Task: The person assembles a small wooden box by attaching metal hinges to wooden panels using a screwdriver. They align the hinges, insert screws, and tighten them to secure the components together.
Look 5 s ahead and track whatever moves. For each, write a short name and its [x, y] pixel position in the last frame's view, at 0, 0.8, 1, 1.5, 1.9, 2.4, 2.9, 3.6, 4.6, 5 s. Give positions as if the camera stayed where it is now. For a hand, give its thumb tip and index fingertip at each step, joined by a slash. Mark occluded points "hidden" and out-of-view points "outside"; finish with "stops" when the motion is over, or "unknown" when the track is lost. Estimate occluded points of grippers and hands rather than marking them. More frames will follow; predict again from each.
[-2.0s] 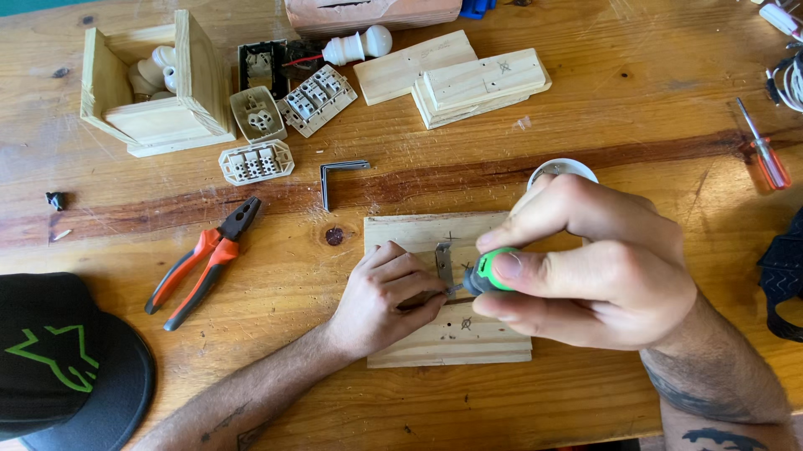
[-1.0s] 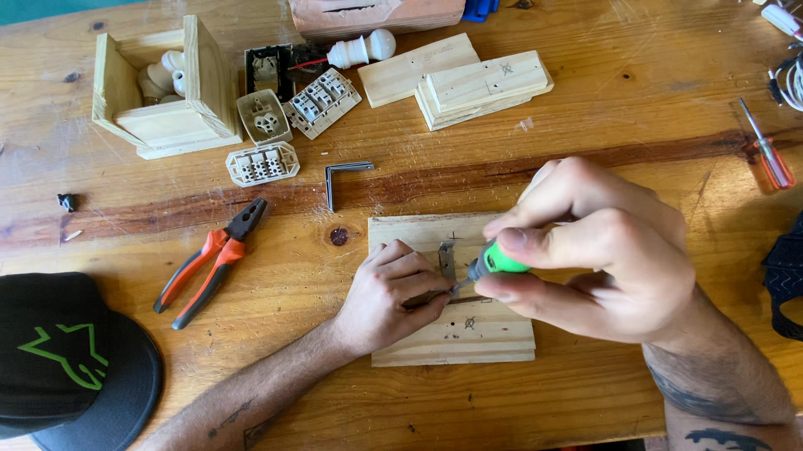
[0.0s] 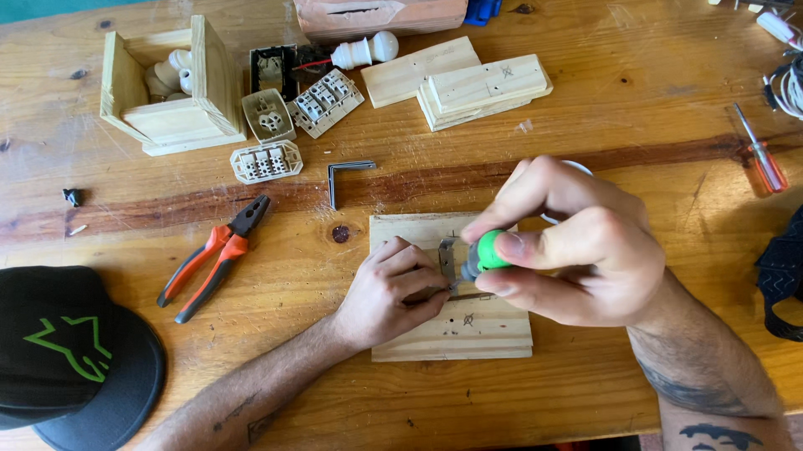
green and grey screwdriver: [481, 256] [482, 261] [474, 252] [461, 255] [477, 230] [558, 225] [737, 219] [548, 263] [584, 199] [586, 204]
small wooden panel: [455, 264] [457, 270] [457, 271] [457, 273] [459, 273] [456, 272] [449, 270] [385, 303] [454, 218] [455, 223]
metal angle bracket: [448, 261] [447, 264] [447, 264] [446, 264] [449, 265] [447, 262] [444, 264] [420, 310] [446, 247] [447, 253]
left hand: [451, 294]/[449, 287] [450, 295]/[449, 284] [450, 294]/[449, 286] [450, 295]/[448, 286] [450, 296]/[446, 291] [449, 293]/[451, 283] [429, 305]/[426, 241] [416, 282]/[421, 238] [396, 229]/[396, 209] [405, 262]/[413, 250]
right hand: [491, 286]/[507, 260] [513, 266]/[530, 251] [495, 255]/[500, 225] [492, 256]/[485, 243] [498, 230]/[473, 211] [546, 248]/[561, 204] [666, 208]/[668, 195] [489, 263]/[486, 238] [494, 221]/[502, 202] [498, 230]/[503, 216]

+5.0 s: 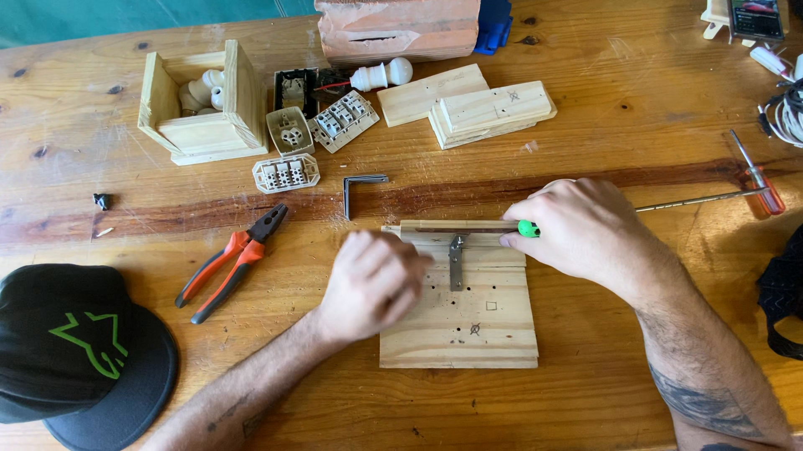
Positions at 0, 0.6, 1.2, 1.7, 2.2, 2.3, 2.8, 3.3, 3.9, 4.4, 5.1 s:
green and grey screwdriver: [590, 217] [593, 216] [594, 215] [654, 184] [629, 182] [629, 181] [582, 232] [531, 254] [523, 252] [518, 256] [516, 235]
metal angle bracket: [455, 262] [456, 256] [455, 256] [454, 256] [454, 255] [454, 255] [453, 254] [452, 242] [452, 242] [451, 251] [452, 254]
left hand: [416, 267]/[425, 256] [444, 302]/[457, 286] [443, 302]/[452, 289] [443, 300]/[452, 289] [441, 300]/[452, 287] stops
right hand: [505, 240]/[510, 227] [503, 235]/[505, 220] [504, 236]/[503, 216] [558, 192]/[560, 184] [562, 192]/[582, 199] [564, 192]/[584, 196] [501, 247]/[483, 226] [474, 261]/[456, 253] [467, 251]/[449, 250] [465, 257]/[460, 245] [499, 250]/[506, 207]

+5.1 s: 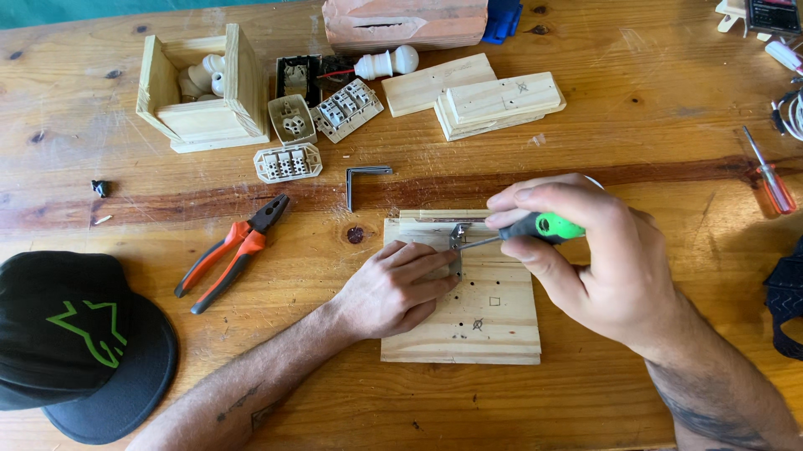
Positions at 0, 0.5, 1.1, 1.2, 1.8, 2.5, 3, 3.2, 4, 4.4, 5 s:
green and grey screwdriver: [527, 229] [521, 209] [533, 191] [531, 195] [516, 203] [518, 206] [515, 203] [509, 205] [485, 211] [494, 197] [502, 211]
right hand: [508, 245]/[517, 201] [514, 220]/[518, 159] [559, 189]/[564, 147] [562, 194]/[561, 156] [552, 206]/[542, 175] [550, 203]/[539, 176] [547, 199]/[534, 170] [534, 204]/[526, 169] [509, 211]/[503, 190] [513, 192]/[524, 168] [524, 211]/[538, 196]

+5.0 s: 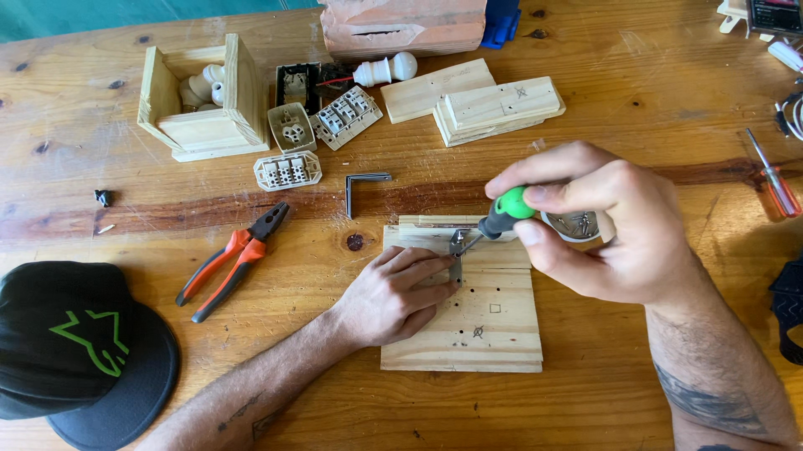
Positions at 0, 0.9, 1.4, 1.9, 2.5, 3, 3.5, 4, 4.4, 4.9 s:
green and grey screwdriver: [497, 220] [499, 213] [507, 209] [511, 191] [503, 204] [500, 213] [490, 210] [501, 217] stops
right hand: [519, 221]/[533, 206] [504, 221]/[526, 206] [510, 217]/[551, 190] [549, 175]/[562, 168] [534, 189]/[548, 182] [512, 211]/[543, 196] [516, 206]/[526, 196] [501, 216]/[534, 198] [511, 217]/[522, 201] [518, 210]/[530, 197]

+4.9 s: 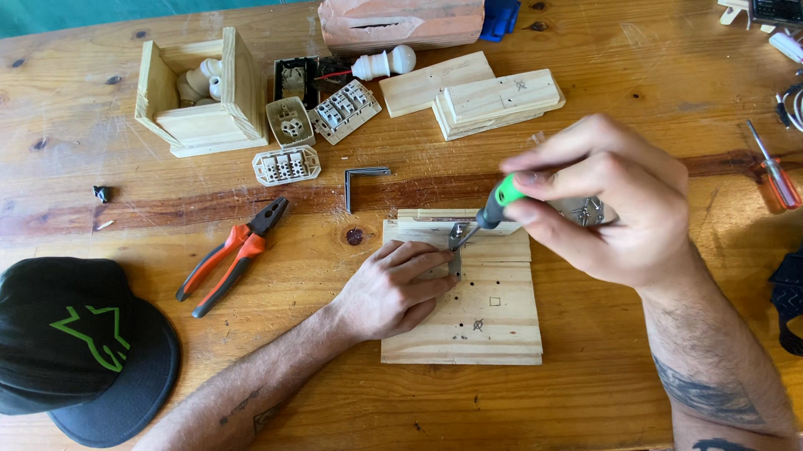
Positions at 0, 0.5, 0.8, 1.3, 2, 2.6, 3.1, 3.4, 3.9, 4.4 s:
green and grey screwdriver: [494, 209] [495, 210] [499, 209] [495, 212] [488, 219] [496, 207] [491, 219] [489, 213] [496, 202] [650, 174]
right hand: [517, 201]/[530, 187] [513, 209]/[536, 199] [511, 205]/[535, 193] [512, 206]/[534, 200] [501, 224]/[523, 209] [494, 216]/[520, 190] [502, 219]/[517, 203] [510, 202]/[508, 184] [523, 185]/[511, 171] [675, 182]/[673, 132]

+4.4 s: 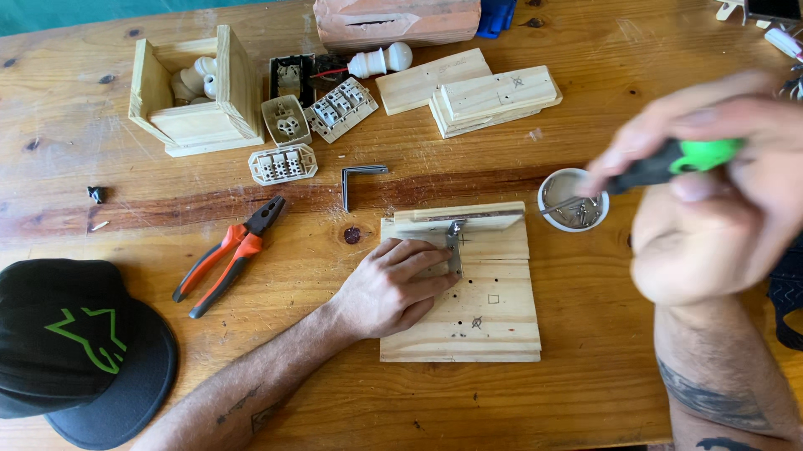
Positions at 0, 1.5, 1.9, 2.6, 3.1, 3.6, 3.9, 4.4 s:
green and grey screwdriver: [646, 170] [685, 211] [634, 251] [563, 255] [550, 253] [515, 237] [507, 233] [498, 236]
right hand: [672, 178]/[670, 128] [576, 177]/[581, 170] [502, 254]/[489, 241] [469, 265]/[459, 262] [480, 260]/[466, 241] [505, 247]/[502, 213] [495, 238]/[494, 210] [493, 245]/[488, 219]

